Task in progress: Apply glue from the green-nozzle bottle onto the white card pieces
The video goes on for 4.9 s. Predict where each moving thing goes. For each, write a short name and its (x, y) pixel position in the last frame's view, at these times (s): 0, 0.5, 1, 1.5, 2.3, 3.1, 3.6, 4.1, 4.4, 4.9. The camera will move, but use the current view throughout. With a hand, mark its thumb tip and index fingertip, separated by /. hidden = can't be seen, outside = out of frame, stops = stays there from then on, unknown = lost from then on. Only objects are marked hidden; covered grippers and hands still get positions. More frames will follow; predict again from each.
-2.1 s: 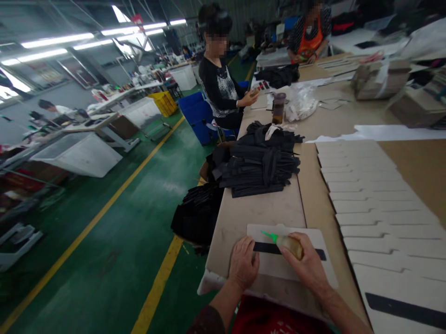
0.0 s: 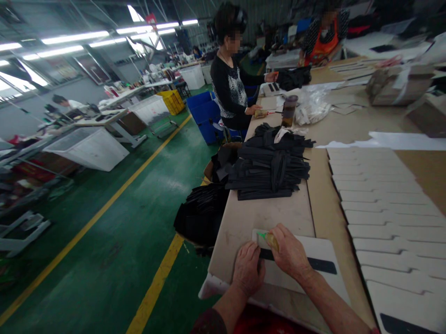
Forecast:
glue bottle with green nozzle: (272, 241) (281, 241) (293, 243) (306, 245) (348, 256) hidden hidden outside outside outside
right hand: (272, 240)/(270, 238) (278, 238)/(278, 238) (288, 241)/(289, 240) (301, 242)/(304, 242) (339, 251)/(344, 252) unknown

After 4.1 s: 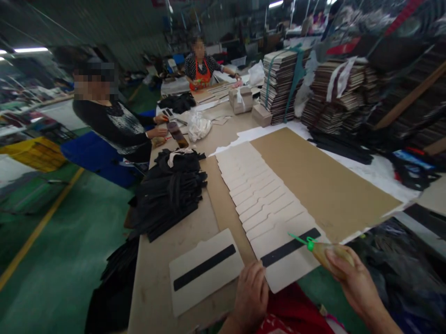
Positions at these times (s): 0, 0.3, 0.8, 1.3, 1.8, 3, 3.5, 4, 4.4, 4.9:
glue bottle with green nozzle: (330, 255) (298, 244) (283, 245) (278, 249) (286, 246) (308, 233) (324, 225) (327, 224) (321, 227) (324, 213)
left hand: (262, 284)/(265, 269) (267, 268)/(264, 253) (269, 271)/(266, 255) (269, 273)/(267, 255) (269, 272)/(267, 254) (265, 268)/(266, 254) stops
right hand: (329, 254)/(333, 250) (294, 244)/(298, 240) (278, 247)/(278, 243) (276, 249)/(275, 247) (283, 245)/(284, 243) (303, 232)/(306, 232) (317, 226)/(320, 224) (320, 223)/(323, 221) (314, 228)/(317, 226) (319, 209)/(324, 210)

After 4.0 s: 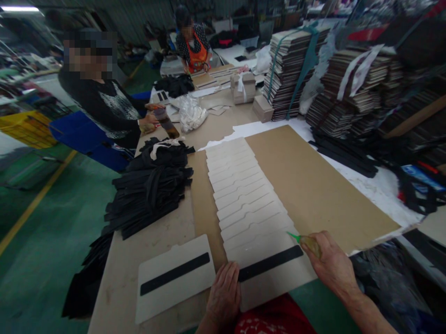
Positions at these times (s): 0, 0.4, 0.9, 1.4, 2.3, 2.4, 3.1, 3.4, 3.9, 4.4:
glue bottle with green nozzle: (311, 246) (303, 250) (309, 232) (298, 230) (287, 235) (279, 238) (260, 248) (253, 250) (243, 257) (244, 243)
left hand: (234, 284)/(239, 267) (234, 284)/(239, 268) (236, 285)/(240, 268) (235, 285)/(240, 268) (238, 286)/(240, 269) (239, 287)/(241, 269) (243, 290)/(242, 270) stops
right hand: (303, 245)/(307, 241) (295, 250)/(299, 247) (305, 229)/(311, 228) (294, 228)/(299, 225) (279, 234)/(284, 233) (274, 238)/(279, 235) (252, 249)/(258, 245) (246, 252)/(250, 248) (240, 256)/(244, 252) (238, 242)/(243, 238)

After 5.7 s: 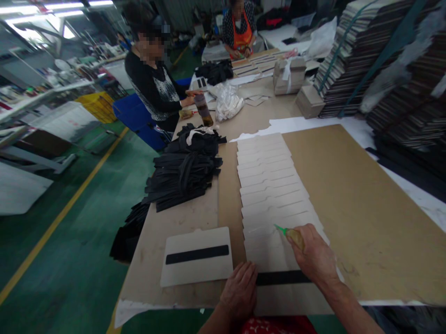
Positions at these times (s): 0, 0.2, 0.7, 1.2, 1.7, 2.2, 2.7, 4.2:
glue bottle with green nozzle: (295, 239) (296, 238) (309, 236) (334, 231) (309, 240) (277, 230) (264, 231) (278, 229)
left hand: (254, 287)/(259, 271) (254, 288)/(259, 270) (251, 284)/(259, 270) (247, 278)/(256, 269) (252, 284)/(258, 271) (251, 285)/(257, 275) (241, 239)/(247, 229) (241, 238)/(248, 229)
right hand: (290, 236)/(294, 234) (291, 236)/(295, 235) (307, 234)/(310, 232) (327, 228)/(331, 228) (304, 237)/(311, 237) (270, 227)/(279, 224) (260, 228)/(262, 228) (276, 227)/(278, 226)

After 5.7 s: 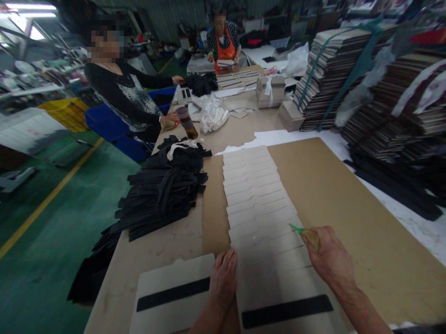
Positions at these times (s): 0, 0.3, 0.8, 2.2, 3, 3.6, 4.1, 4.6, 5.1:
glue bottle with green nozzle: (311, 239) (312, 238) (311, 226) (287, 228) (270, 235) (263, 237) (248, 244) (253, 244) (251, 232)
left hand: (228, 266)/(237, 253) (228, 267)/(237, 253) (226, 267)/(234, 253) (231, 255)/(235, 245) (228, 255)/(233, 241) (229, 255)/(234, 240) (234, 255)/(235, 241) (233, 255)/(236, 242) (228, 254)/(232, 241)
right hand: (304, 237)/(309, 235) (306, 236)/(311, 235) (305, 223)/(311, 221) (283, 226)/(286, 224) (267, 233)/(270, 231) (255, 238)/(259, 235) (245, 245)/(247, 242) (249, 245)/(251, 241) (246, 231)/(249, 227)

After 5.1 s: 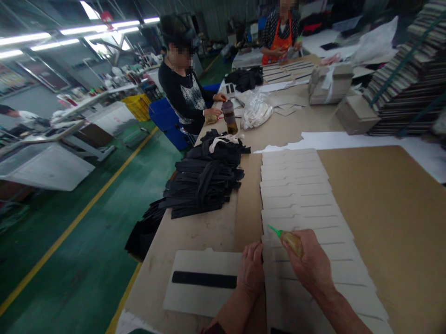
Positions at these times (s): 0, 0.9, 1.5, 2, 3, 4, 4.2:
glue bottle with green nozzle: (291, 243) (296, 236) (294, 236) (308, 237) (346, 235) (369, 238) (352, 237)
left hand: (258, 257)/(264, 245) (260, 236)/(268, 229) (261, 237)/(268, 230) (259, 236)/(267, 229) stops
right hand: (286, 240)/(290, 237) (291, 234)/(293, 232) (291, 234)/(293, 233) (306, 235)/(307, 235) (338, 233)/(345, 232) (358, 232)/(363, 232) (350, 233)/(354, 233)

